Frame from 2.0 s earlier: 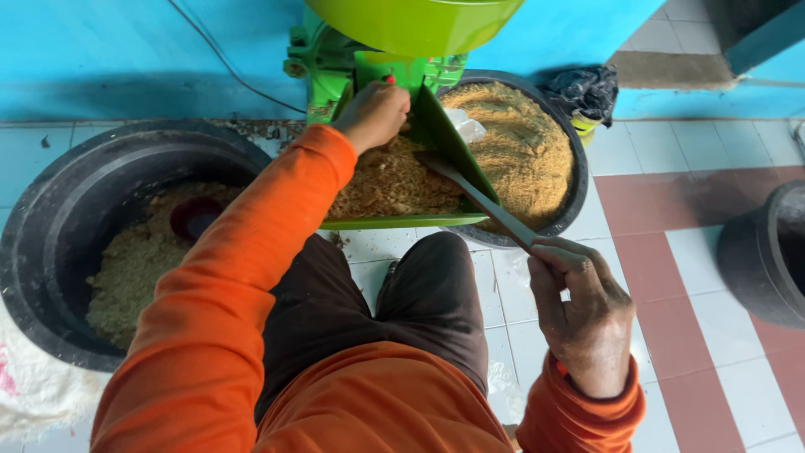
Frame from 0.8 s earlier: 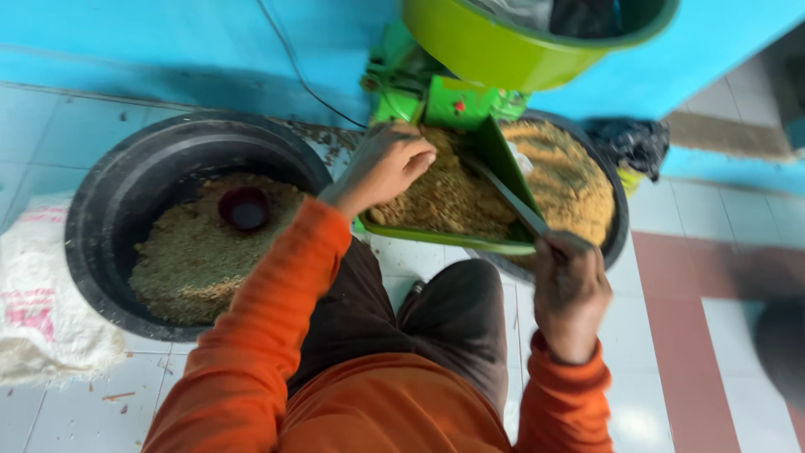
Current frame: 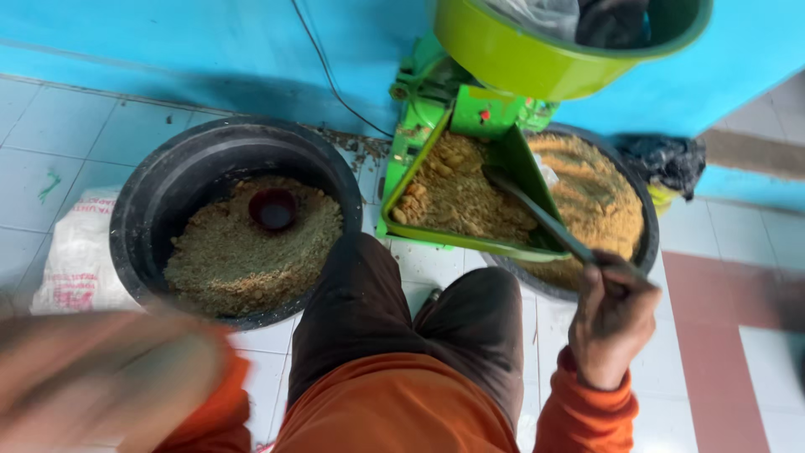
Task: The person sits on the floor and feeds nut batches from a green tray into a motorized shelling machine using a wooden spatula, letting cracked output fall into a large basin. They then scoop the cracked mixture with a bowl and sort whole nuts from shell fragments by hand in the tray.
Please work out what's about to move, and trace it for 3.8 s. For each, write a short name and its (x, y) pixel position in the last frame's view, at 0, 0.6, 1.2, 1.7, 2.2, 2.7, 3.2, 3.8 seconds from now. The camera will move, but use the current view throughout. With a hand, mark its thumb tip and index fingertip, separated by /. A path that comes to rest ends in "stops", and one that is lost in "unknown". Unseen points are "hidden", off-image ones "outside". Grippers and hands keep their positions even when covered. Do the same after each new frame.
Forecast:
wooden spatula: (543, 218) (505, 179) (496, 185) (498, 180) (534, 195) (506, 181) (503, 194) (488, 177)
left hand: (254, 318)/(202, 294) (451, 205)/(442, 203) (447, 208)/(446, 205) (442, 211)/(444, 209) (443, 208)/(446, 208) (447, 205)/(449, 206) (453, 208)/(452, 206) (453, 209)/(453, 204)
right hand: (588, 271)/(606, 277) (515, 218)/(523, 211) (526, 229)/(537, 221) (515, 216)/(525, 213) (562, 234)/(569, 235) (528, 222)/(536, 218) (550, 239)/(558, 238) (506, 221)/(510, 212)

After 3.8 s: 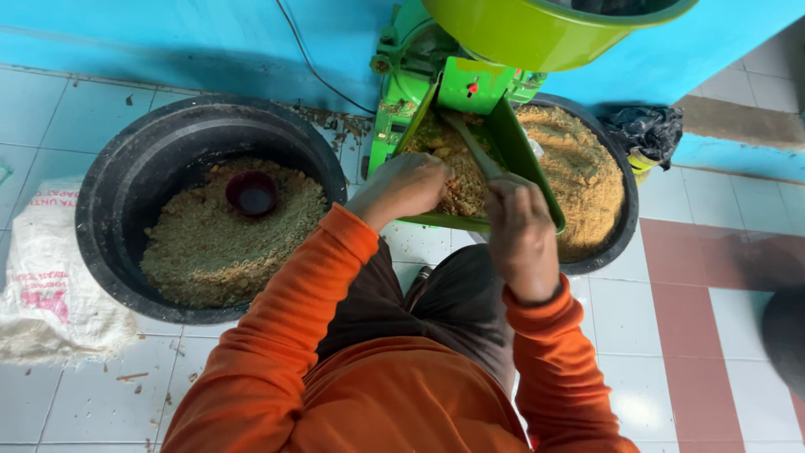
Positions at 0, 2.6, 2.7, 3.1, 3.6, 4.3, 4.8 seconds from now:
wooden spatula: (479, 154) hidden hidden (567, 192) (500, 156) (536, 152) (506, 133)
left hand: (441, 187)/(441, 183) outside outside (492, 185)/(492, 173) (456, 186)/(442, 181) (485, 162)/(477, 162) (495, 150)/(483, 151)

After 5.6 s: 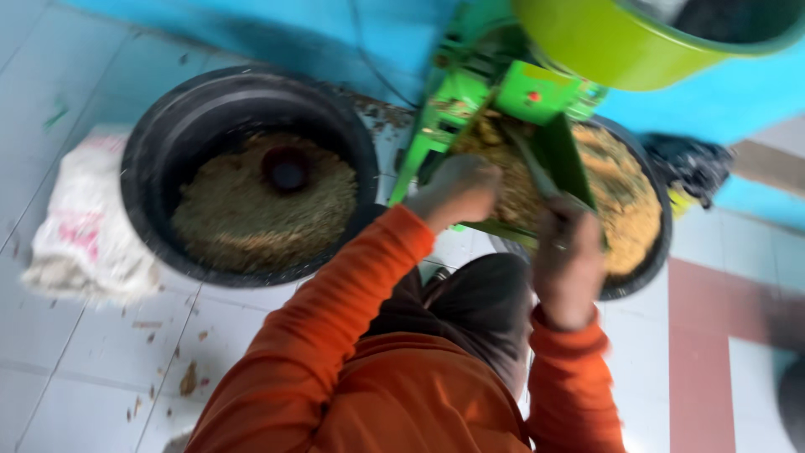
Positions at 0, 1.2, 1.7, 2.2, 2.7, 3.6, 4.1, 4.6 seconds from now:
wooden spatula: (537, 170) (577, 196) (570, 178) (538, 156) (530, 150) (520, 171) (540, 175) (523, 172)
left hand: (484, 198)/(480, 199) (463, 151)/(464, 153) (463, 155)/(467, 157) (468, 170)/(464, 169) (462, 165)/(460, 173) (474, 173)/(469, 179) (484, 172)/(480, 179) (474, 176)/(469, 182)
right hand: (550, 212)/(558, 208) (604, 248)/(615, 240) (589, 216)/(596, 210) (549, 195)/(553, 186) (534, 189)/(536, 178) (543, 216)/(542, 204) (561, 213)/(559, 208) (544, 222)/(547, 215)

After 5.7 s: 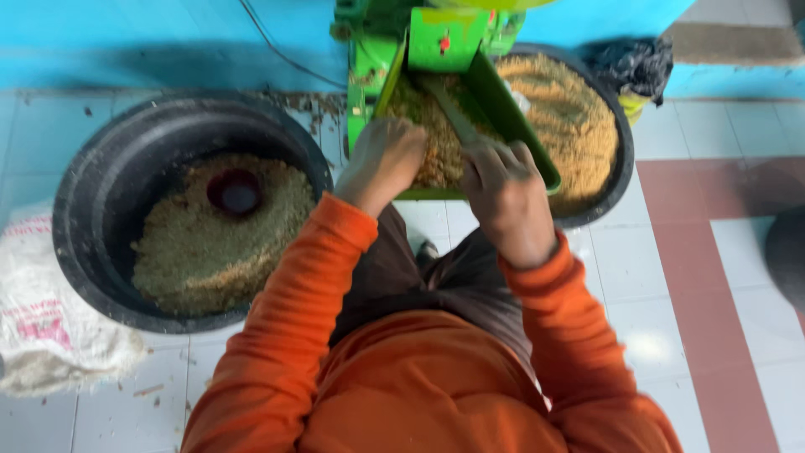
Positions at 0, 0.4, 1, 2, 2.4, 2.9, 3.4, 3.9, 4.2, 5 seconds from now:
wooden spatula: (458, 120) (479, 111) (497, 118) (552, 155) (560, 148) (541, 134) (532, 145) (533, 150) (546, 144) (584, 171)
large black basin of coarse nut mixture with a red bowl: (192, 211) (192, 211) (192, 211) (192, 211) (192, 211) (204, 208) (204, 212) (204, 141) (204, 134) (213, 134)
left hand: (410, 145)/(409, 153) (411, 143)/(410, 150) (410, 143)/(419, 140) (446, 74)/(439, 73) (273, 193)/(267, 184) (225, 298)/(245, 298) (208, 304)/(232, 312) (289, 208)/(318, 212) (244, 216)/(257, 232) (396, 122)/(387, 128)
right hand: (473, 165)/(471, 153) (496, 141)/(495, 133) (528, 153)/(527, 143) (610, 195)/(612, 178) (619, 187)/(627, 171) (606, 197)/(623, 188) (594, 190)/(606, 189) (590, 197)/(605, 196) (623, 188)/(644, 188) (663, 213)/(686, 199)

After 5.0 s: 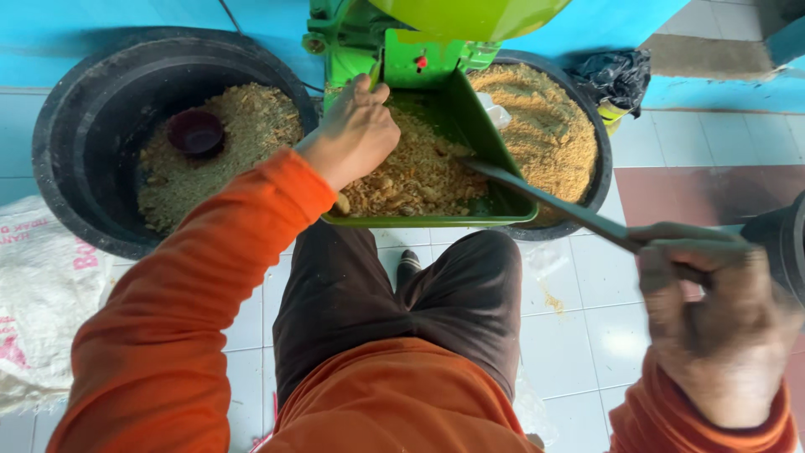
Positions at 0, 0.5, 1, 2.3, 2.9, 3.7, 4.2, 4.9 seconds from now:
wooden spatula: (560, 205) (471, 139) (457, 158) (459, 165) (474, 142) (479, 141) (488, 167) (440, 155)
left hand: (373, 137)/(364, 143) (372, 109)/(364, 121) (371, 92)/(379, 90) (367, 153)/(372, 147) (392, 165)/(383, 160) (412, 190)/(417, 182) (392, 101)/(384, 106) (366, 139)/(371, 140)
right hand: (637, 252)/(659, 240) (495, 183)/(505, 174) (494, 200)/(503, 194) (487, 201)/(499, 200) (507, 173)/(510, 166) (520, 177)/(532, 172) (530, 212)/(539, 206) (462, 193)/(474, 189)

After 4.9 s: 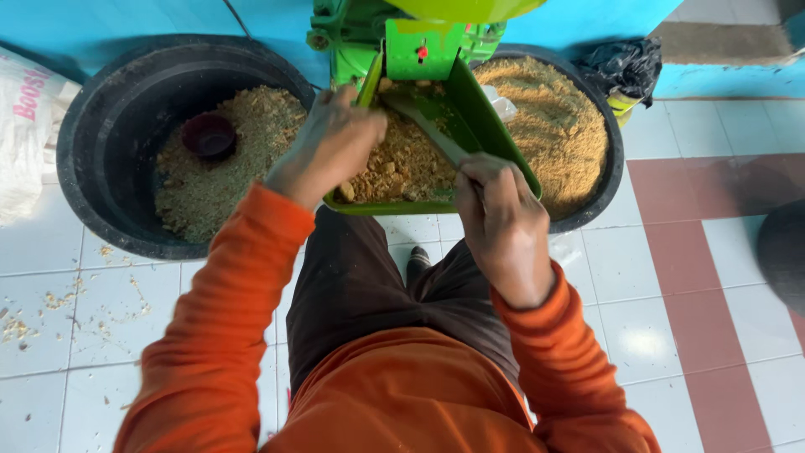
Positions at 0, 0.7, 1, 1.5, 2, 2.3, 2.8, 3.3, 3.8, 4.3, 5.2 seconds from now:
wooden spatula: (440, 140) (455, 134) (484, 146) (442, 160) (430, 147) (440, 132) (451, 118) (433, 134) (452, 116) (480, 167) (536, 178)
left hand: (370, 132)/(375, 133) (354, 162)/(345, 172) (374, 119)/(371, 126) (360, 144)/(373, 130) (362, 142)/(376, 124) (363, 143)/(377, 122) (366, 141)/(377, 121) (364, 140)/(375, 125) (363, 142)/(372, 128) (366, 144)/(366, 147) (394, 106)/(393, 108)
right hand: (463, 177)/(474, 172) (468, 172)/(475, 162) (522, 197)/(528, 192) (463, 202)/(470, 192) (456, 193)/(464, 188) (469, 171)/(475, 163) (478, 145)/(479, 131) (466, 164)/(470, 153) (484, 135)/(490, 130) (540, 212)/(541, 204) (580, 238)/(594, 213)

